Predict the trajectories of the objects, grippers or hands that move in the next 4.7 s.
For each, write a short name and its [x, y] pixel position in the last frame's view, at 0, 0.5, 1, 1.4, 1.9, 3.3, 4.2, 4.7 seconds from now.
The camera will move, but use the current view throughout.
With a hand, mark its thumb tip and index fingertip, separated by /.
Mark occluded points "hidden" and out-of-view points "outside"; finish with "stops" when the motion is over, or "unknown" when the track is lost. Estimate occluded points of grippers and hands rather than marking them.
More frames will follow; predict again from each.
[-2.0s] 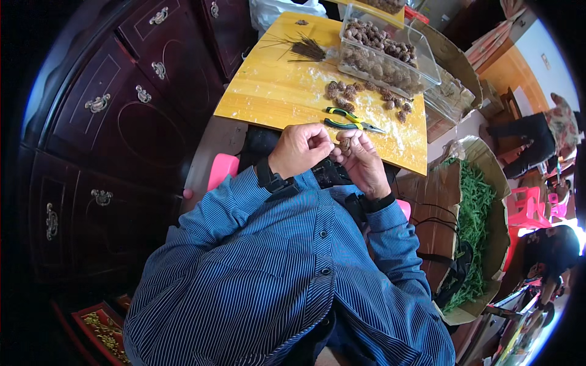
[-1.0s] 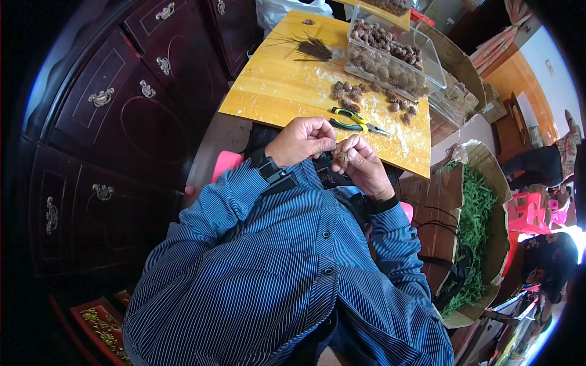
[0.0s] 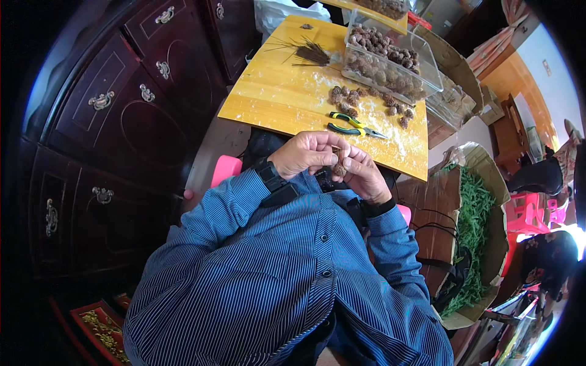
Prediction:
small brown pine cone: [339, 169] [337, 170] [328, 162] [332, 156] [332, 156] [332, 158] [331, 157] hidden
left hand: [337, 157]/[342, 154] [334, 159]/[338, 157] [328, 142]/[328, 143] [327, 141]/[328, 144] [329, 143]/[326, 144] [330, 146]/[333, 138] [326, 149]/[326, 147] [321, 152]/[320, 151]
right hand: [348, 158]/[343, 158] [346, 158]/[340, 161] [330, 157]/[328, 153] [339, 153]/[331, 152] [338, 154]/[329, 151] [340, 153]/[332, 149] [337, 152]/[331, 149] [328, 159]/[328, 153]

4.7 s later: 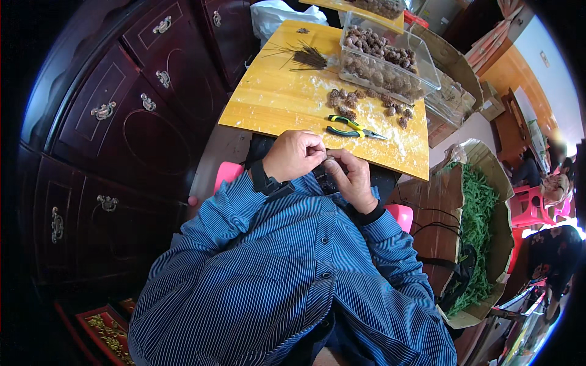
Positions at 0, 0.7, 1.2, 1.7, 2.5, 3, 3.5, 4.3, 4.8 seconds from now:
left hand: [321, 155]/[319, 154] [316, 158]/[315, 157] [319, 158]/[316, 157] [319, 154]/[316, 153] [324, 157]/[329, 151] [329, 161]/[343, 155] [324, 158]/[337, 145] [329, 153]/[355, 139] [328, 153]/[340, 129]
right hand: [328, 162]/[327, 156] [323, 168]/[324, 159] [328, 166]/[327, 157] [332, 156]/[327, 153] [344, 151]/[337, 154] [342, 155]/[336, 160] [335, 159]/[332, 156] [344, 150]/[335, 151] [342, 152]/[335, 151]

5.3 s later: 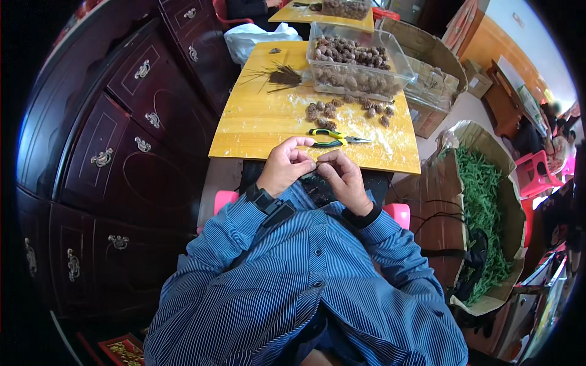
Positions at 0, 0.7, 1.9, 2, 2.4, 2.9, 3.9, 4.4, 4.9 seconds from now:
small brown pine cone: [354, 145] [388, 118] hidden hidden hidden hidden hidden hidden hidden
small brown pine cone: hidden hidden [336, 96] [333, 95] [276, 122] [287, 129] [318, 148] [318, 152] [316, 153]
thin brown wire: hidden hidden [260, 135] [260, 135] [255, 136] [246, 146] [321, 149] [321, 154] [320, 154]
left hand: [315, 164]/[313, 143] [256, 100]/[258, 92] [252, 167]/[251, 160] [252, 165]/[250, 159] [246, 161]/[242, 161] [234, 159]/[231, 161] [302, 156]/[298, 160] [305, 164]/[301, 167] unknown
right hand: [323, 167]/[321, 162] [385, 115]/[391, 112] [337, 95]/[335, 91] [334, 94]/[333, 89] [279, 123]/[278, 119] [264, 135]/[266, 132] [329, 146]/[317, 134] [327, 151]/[319, 143] [325, 153]/[316, 143]

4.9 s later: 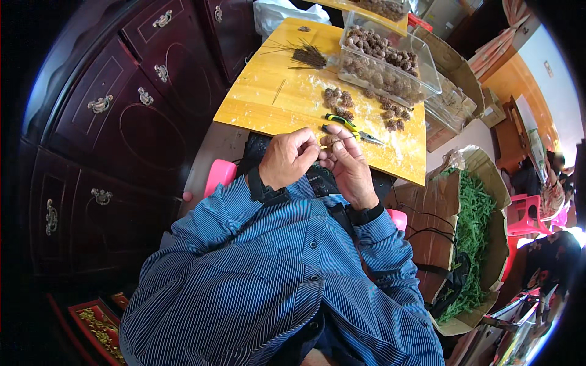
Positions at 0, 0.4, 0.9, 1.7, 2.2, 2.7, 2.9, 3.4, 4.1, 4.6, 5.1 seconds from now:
small brown pine cone: [330, 141] [329, 142] [327, 144] [328, 143] [331, 144] [328, 145] [326, 148] [330, 148] [331, 152] [329, 160] [320, 166]
thin brown wire: [333, 143] [328, 147] [326, 149] [325, 146] [326, 146] [324, 144] [327, 142] [325, 145] [324, 149] stops
right hand: [339, 143]/[332, 130] [336, 146]/[331, 132] [334, 148]/[330, 135] [334, 148]/[333, 136] [331, 149]/[334, 136] [331, 149]/[332, 136] [333, 148]/[329, 136] [342, 142]/[330, 137] [345, 144]/[332, 143] [339, 148]/[327, 149] [330, 155]/[319, 157]

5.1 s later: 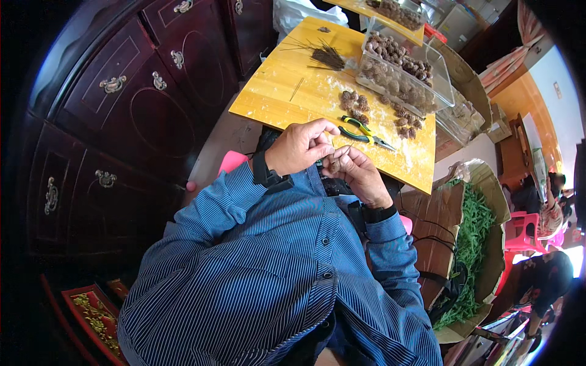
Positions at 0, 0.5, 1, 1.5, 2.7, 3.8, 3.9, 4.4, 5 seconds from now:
thin brown wire: [338, 152] [342, 148] [338, 147] [334, 145] [332, 152] [330, 151] [329, 151] [326, 148] hidden
left hand: [332, 148]/[334, 140] [333, 152]/[334, 152] [333, 152]/[333, 152] [332, 147]/[332, 148] [326, 154]/[327, 151] [323, 155]/[333, 137] [324, 155]/[335, 135] [320, 151]/[327, 133] [327, 151]/[342, 141]
right hand: [345, 156]/[334, 158] [343, 153]/[331, 160] [343, 155]/[327, 163] [335, 159]/[326, 156] [333, 161]/[330, 159] [327, 166]/[324, 162] [333, 161]/[325, 162] [330, 158]/[327, 161] [345, 154]/[333, 160]

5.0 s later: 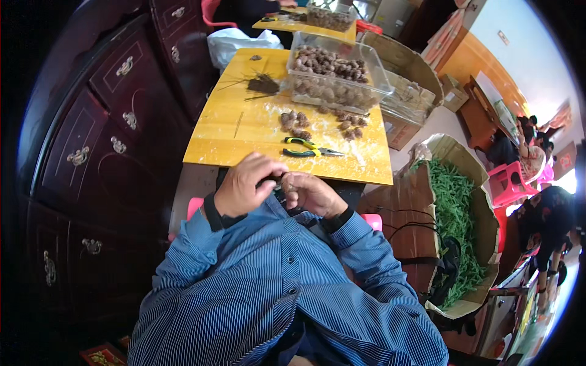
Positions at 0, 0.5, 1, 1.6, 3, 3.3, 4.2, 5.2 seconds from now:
small brown pine cone: hidden [288, 186] hidden hidden hidden hidden hidden [346, 125]
left hand: [272, 178]/[281, 165] [276, 185]/[284, 167] [270, 184]/[277, 162] [274, 184]/[280, 161] [274, 181]/[283, 156] [273, 182]/[282, 157] [276, 180]/[281, 158] [233, 142]/[235, 131]
right hand: [292, 175]/[283, 184] [291, 176]/[286, 186] [281, 186]/[281, 181] [287, 183]/[283, 186] [285, 186]/[284, 184] [282, 190]/[283, 185] [283, 185]/[286, 182] [348, 123]/[352, 119]

